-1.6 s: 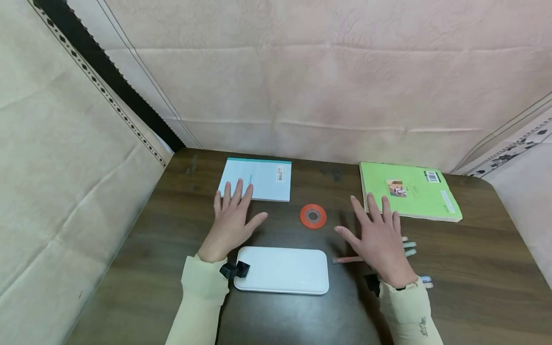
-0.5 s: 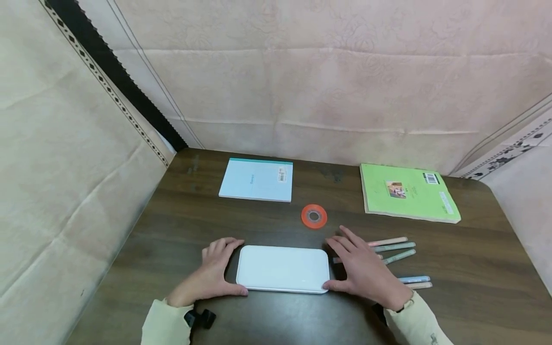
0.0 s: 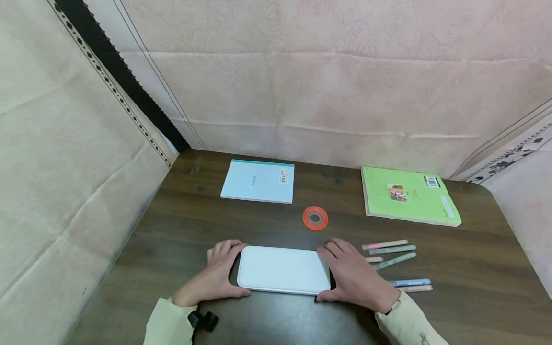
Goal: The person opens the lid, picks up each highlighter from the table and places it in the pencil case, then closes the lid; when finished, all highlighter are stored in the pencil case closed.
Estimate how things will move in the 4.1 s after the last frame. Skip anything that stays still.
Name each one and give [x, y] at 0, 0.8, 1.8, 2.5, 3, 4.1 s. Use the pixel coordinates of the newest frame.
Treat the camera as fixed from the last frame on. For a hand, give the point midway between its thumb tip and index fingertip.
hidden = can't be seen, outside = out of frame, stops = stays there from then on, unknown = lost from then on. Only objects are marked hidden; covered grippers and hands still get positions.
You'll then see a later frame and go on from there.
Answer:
white pencil case: [284, 270] [284, 270] [284, 270] [284, 267] [285, 261] [285, 258]
right hand: [314, 274] [314, 276] [317, 277] [325, 258] [328, 234] [351, 222]

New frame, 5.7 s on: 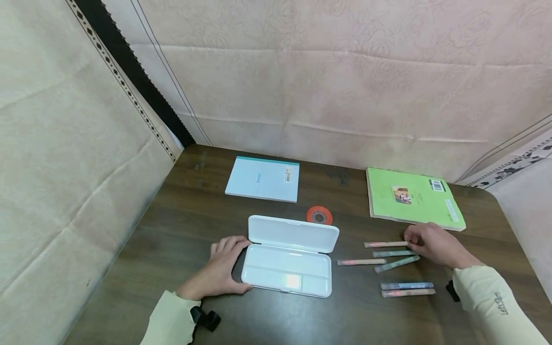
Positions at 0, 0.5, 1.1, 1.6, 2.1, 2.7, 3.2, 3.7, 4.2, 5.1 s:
pink highlighter: [387, 244] [387, 239] [382, 237] [340, 251] [308, 257] [299, 254] stops
right hand: [405, 245] [409, 244] [405, 244] [361, 255] [327, 263] [317, 262] [319, 261] [341, 248] [381, 236] [402, 253]

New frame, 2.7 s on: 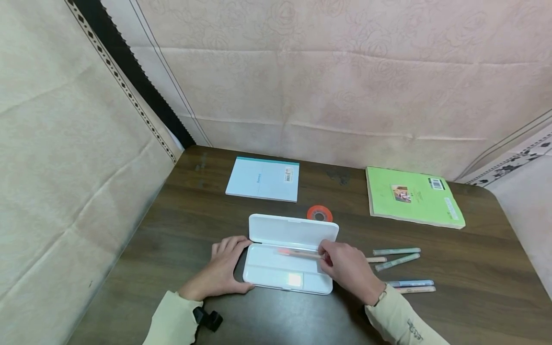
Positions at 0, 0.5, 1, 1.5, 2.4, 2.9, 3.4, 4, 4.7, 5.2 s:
green highlighter: [397, 251] [397, 251] [397, 251] [397, 251] [396, 252] [393, 247] [393, 246] [392, 240] [357, 250] [309, 264]
right hand: [318, 261] [320, 260] [341, 247] [381, 234] [402, 251] [397, 248] [397, 248] [397, 243] [360, 253] [314, 266]

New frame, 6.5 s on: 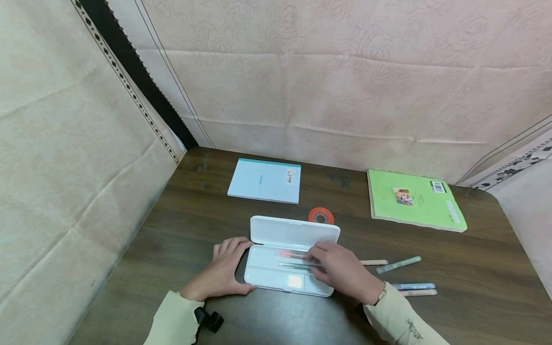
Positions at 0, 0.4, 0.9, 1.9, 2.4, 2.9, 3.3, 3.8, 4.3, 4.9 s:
green highlighter: [399, 265] [399, 265] [399, 265] [399, 265] [400, 265] [401, 266] [403, 266] [409, 264] [393, 255] [351, 257]
right hand: [308, 266] [318, 262] [371, 241] [415, 257] [416, 260] [420, 262] [425, 266] [432, 267] [418, 261] [375, 261]

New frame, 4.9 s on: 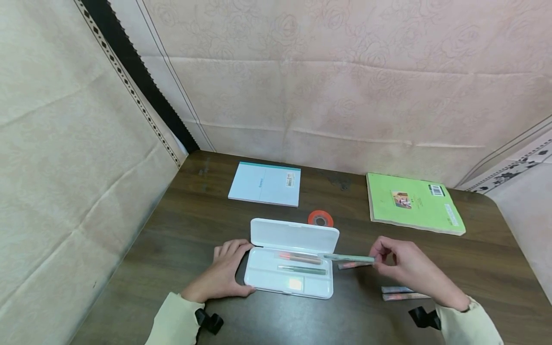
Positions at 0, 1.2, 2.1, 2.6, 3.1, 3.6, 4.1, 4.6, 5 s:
green highlighter: [349, 258] [306, 262] [297, 264] stops
right hand: [373, 262] [327, 267] [332, 262] [357, 249] [376, 249] [381, 258] [380, 262] stops

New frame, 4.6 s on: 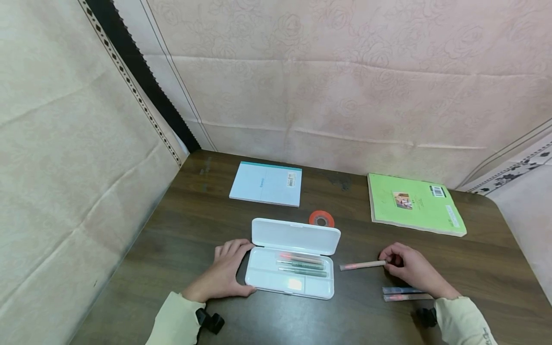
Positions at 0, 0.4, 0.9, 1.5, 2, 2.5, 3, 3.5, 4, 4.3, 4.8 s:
pink highlighter: [363, 265] [364, 264] [367, 261] [368, 259] [342, 264] [308, 273] [289, 277] [277, 276] stops
right hand: [381, 264] [382, 264] [388, 262] [390, 261] [365, 267] [330, 277] [309, 281] [299, 280] [298, 280] [298, 278] [326, 264]

